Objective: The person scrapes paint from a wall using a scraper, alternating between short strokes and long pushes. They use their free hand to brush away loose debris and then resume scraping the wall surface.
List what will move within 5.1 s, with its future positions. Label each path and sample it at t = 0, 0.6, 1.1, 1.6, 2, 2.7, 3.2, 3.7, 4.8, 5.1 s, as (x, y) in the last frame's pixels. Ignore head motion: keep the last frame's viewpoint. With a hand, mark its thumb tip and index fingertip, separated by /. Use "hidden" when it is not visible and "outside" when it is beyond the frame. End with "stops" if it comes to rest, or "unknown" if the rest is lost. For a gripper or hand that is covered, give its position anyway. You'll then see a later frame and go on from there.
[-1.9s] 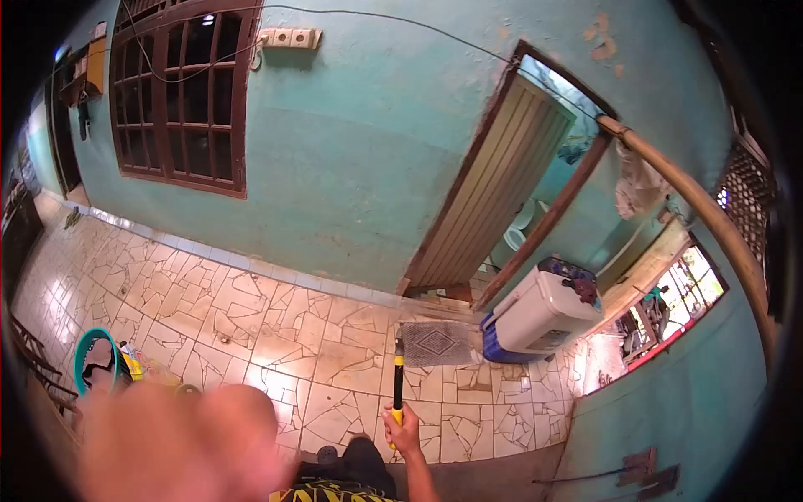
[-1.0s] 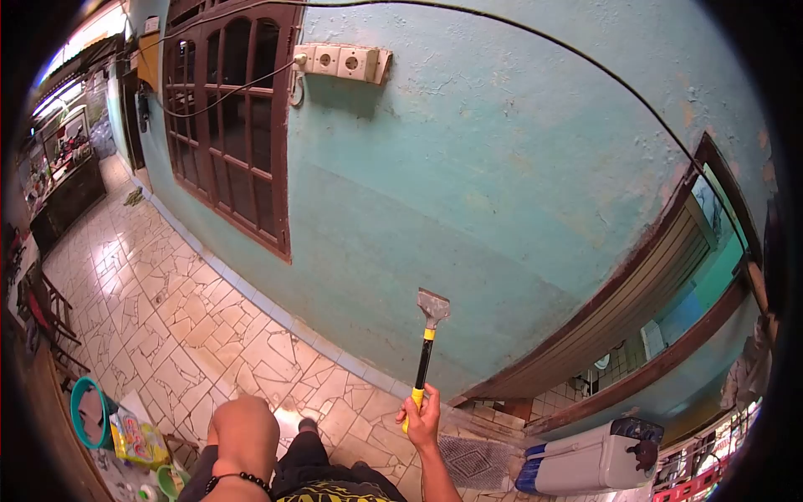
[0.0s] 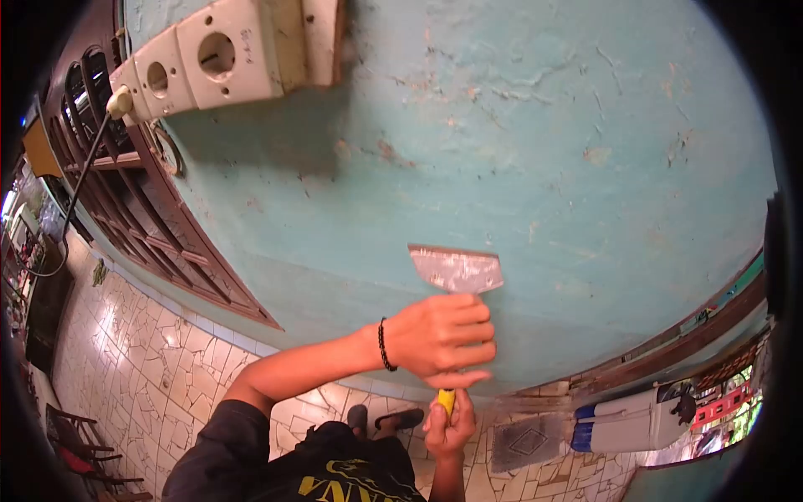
paint scraper with yellow and black handle: (453, 314) (497, 320) (492, 335) (494, 334) (522, 342) (543, 413) (589, 397) (624, 365) (649, 338) (643, 344)
left hand: (487, 370)/(469, 350) (473, 309)/(528, 268) (318, 375)/(315, 351) (429, 297)/(454, 247) (450, 408)/(461, 381) (561, 453)/(567, 441) (560, 423)/(568, 411) (634, 400)/(640, 391) (669, 365)/(664, 355) (662, 370)/(658, 360)
right hand: (439, 406)/(457, 381) (451, 395)/(477, 370) (453, 403)/(478, 380) (451, 406)/(479, 381) (482, 413)/(510, 388) (511, 465)/(529, 444) (572, 444)/(572, 426) (593, 409)/(588, 404) (634, 381)/(624, 383) (629, 384)/(618, 388)

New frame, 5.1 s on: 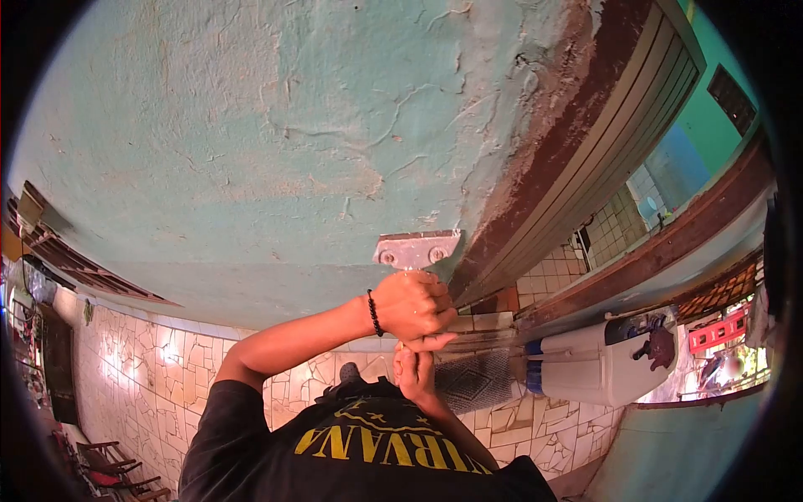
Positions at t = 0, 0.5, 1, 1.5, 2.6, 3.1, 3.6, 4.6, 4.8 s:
paint scraper with yellow and black handle: (417, 282) (421, 276) (418, 314) (415, 321) (391, 311) (396, 310) (393, 288) (417, 302) (419, 288)
left hand: (453, 334)/(434, 314) (455, 330)/(435, 309) (453, 365)/(434, 353) (449, 374)/(430, 365) (399, 335)/(384, 339) (396, 300)/(397, 302) (395, 285)/(395, 289) (419, 293)/(417, 303) (420, 291)/(417, 299)
right hand: (406, 346)/(397, 349) (408, 347)/(400, 348) (417, 365)/(409, 367) (411, 365)/(406, 363) (398, 364)/(405, 347) (396, 359)/(397, 349) (394, 336)/(395, 325) (412, 353)/(413, 346) (414, 350)/(415, 345)

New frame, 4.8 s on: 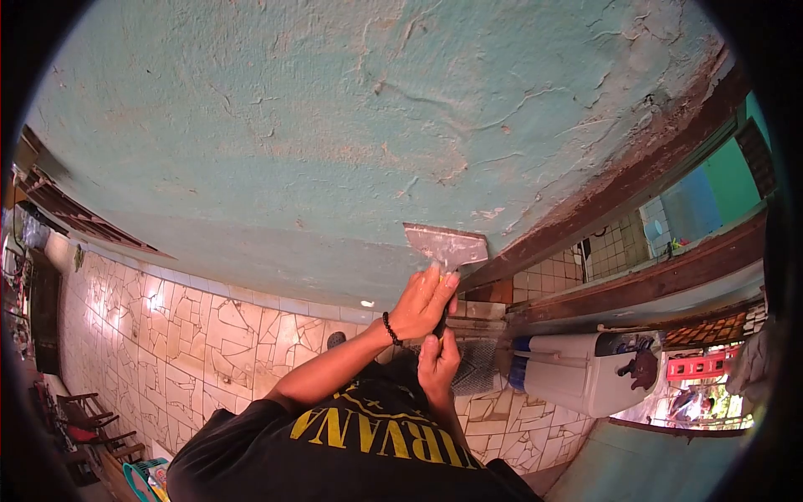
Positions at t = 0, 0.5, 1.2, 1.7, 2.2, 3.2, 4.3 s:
paint scraper with yellow and black handle: (444, 276) (450, 280) (455, 280) (453, 285) (468, 268) (460, 264) (479, 248)
left hand: (452, 282)/(445, 289) (461, 279)/(454, 284) (464, 281)/(460, 291) (465, 286)/(467, 278) (479, 276)/(479, 264) (496, 328)/(485, 303) (512, 310)/(526, 291)
right hand: (427, 338)/(427, 333) (433, 343)/(433, 337) (442, 350)/(438, 353) (441, 350)/(436, 351) (445, 349)/(443, 340) (436, 370)/(459, 338) (449, 364)/(471, 333)

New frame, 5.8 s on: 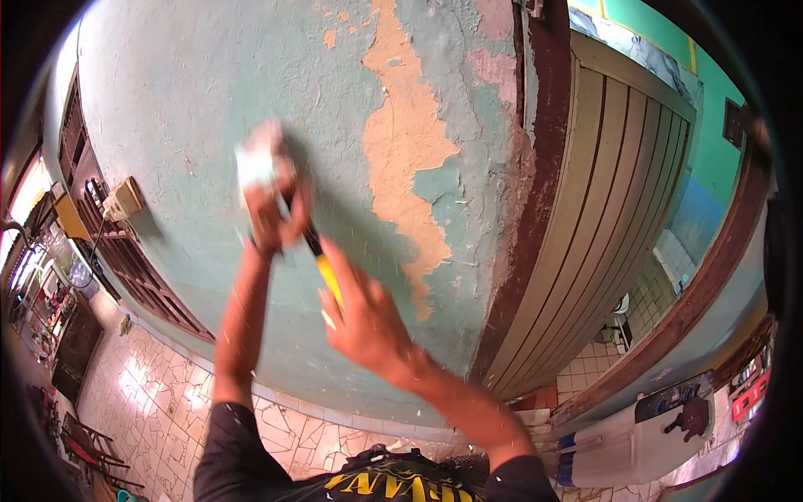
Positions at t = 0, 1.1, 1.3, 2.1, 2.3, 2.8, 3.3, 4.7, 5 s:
paint scraper with yellow and black handle: (299, 218) (449, 338) (441, 340) (429, 342) (439, 355) (438, 342) (432, 325) (445, 320) (446, 294)
left hand: (300, 188)/(296, 181) (427, 363)/(430, 346) (464, 362)/(455, 355) (455, 363)/(443, 353) (461, 373)/(451, 364) (460, 369)/(449, 355) (457, 353)/(443, 336) (468, 352)/(455, 332) (469, 329)/(452, 309)
right hand: (331, 298)/(332, 242) (454, 406)/(465, 382) (451, 407)/(460, 386) (436, 404)/(447, 387) (439, 414)/(450, 398) (437, 410)/(447, 392) (431, 402)/(443, 379) (439, 404)/(456, 378) (439, 391)/(458, 362)

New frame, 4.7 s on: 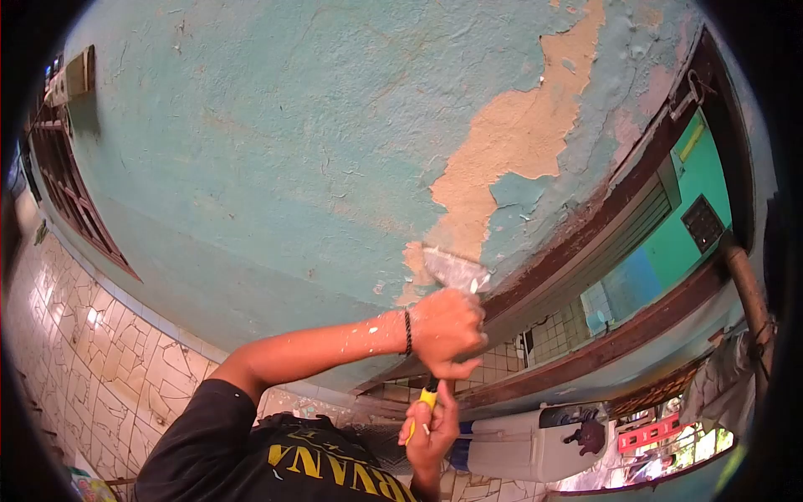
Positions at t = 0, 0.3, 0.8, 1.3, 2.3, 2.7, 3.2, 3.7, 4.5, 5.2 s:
paint scraper with yellow and black handle: (445, 320) (464, 297) (461, 311) (473, 294) (539, 263) (561, 254) (598, 213) (601, 228) (653, 156) (619, 93)
left hand: (472, 359)/(460, 336) (490, 342)/(474, 317) (486, 349)/(473, 330) (503, 338)/(488, 314) (574, 287)/(552, 261) (595, 265)/(573, 239) (623, 224)/(602, 189) (628, 223)/(607, 183) (679, 149)/(643, 100) (656, 73)/(600, 38)
right hand: (424, 404)/(442, 378) (435, 395)/(456, 367) (433, 398)/(451, 372) (438, 388)/(458, 360) (501, 360)/(523, 320) (530, 347)/(546, 306) (569, 321)/(579, 274) (556, 361)/(587, 298) (627, 320)/(646, 234) (610, 274)/(630, 175)

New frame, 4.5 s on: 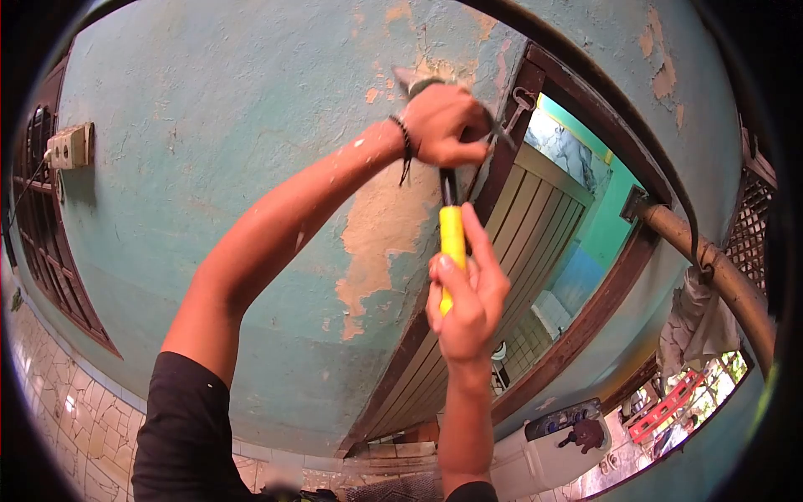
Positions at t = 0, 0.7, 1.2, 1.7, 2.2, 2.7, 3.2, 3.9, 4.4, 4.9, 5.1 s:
paint scraper with yellow and black handle: (447, 169) (409, 146) (370, 383) (371, 387) (367, 383) (379, 384) (365, 365) (369, 377) (365, 377) (365, 377) (363, 346)
left hand: (479, 155)/(449, 138) (448, 117)/(413, 112) (293, 379)/(304, 376) (370, 402)/(370, 393) (394, 383)/(378, 381) (399, 391)/(388, 387) (392, 374)/(379, 367) (393, 389)/(383, 380) (391, 390)/(377, 382) (387, 390)/(377, 381) (390, 365)/(376, 355)
right hand: (445, 262)/(457, 215) (406, 236)/(422, 187) (358, 443)/(374, 421) (383, 439)/(389, 421) (375, 426)/(384, 412) (390, 427)/(398, 414) (384, 413)/(392, 401) (379, 425)/(387, 412) (369, 425)/(379, 413) (366, 426)/(377, 414) (369, 406)/(379, 391)

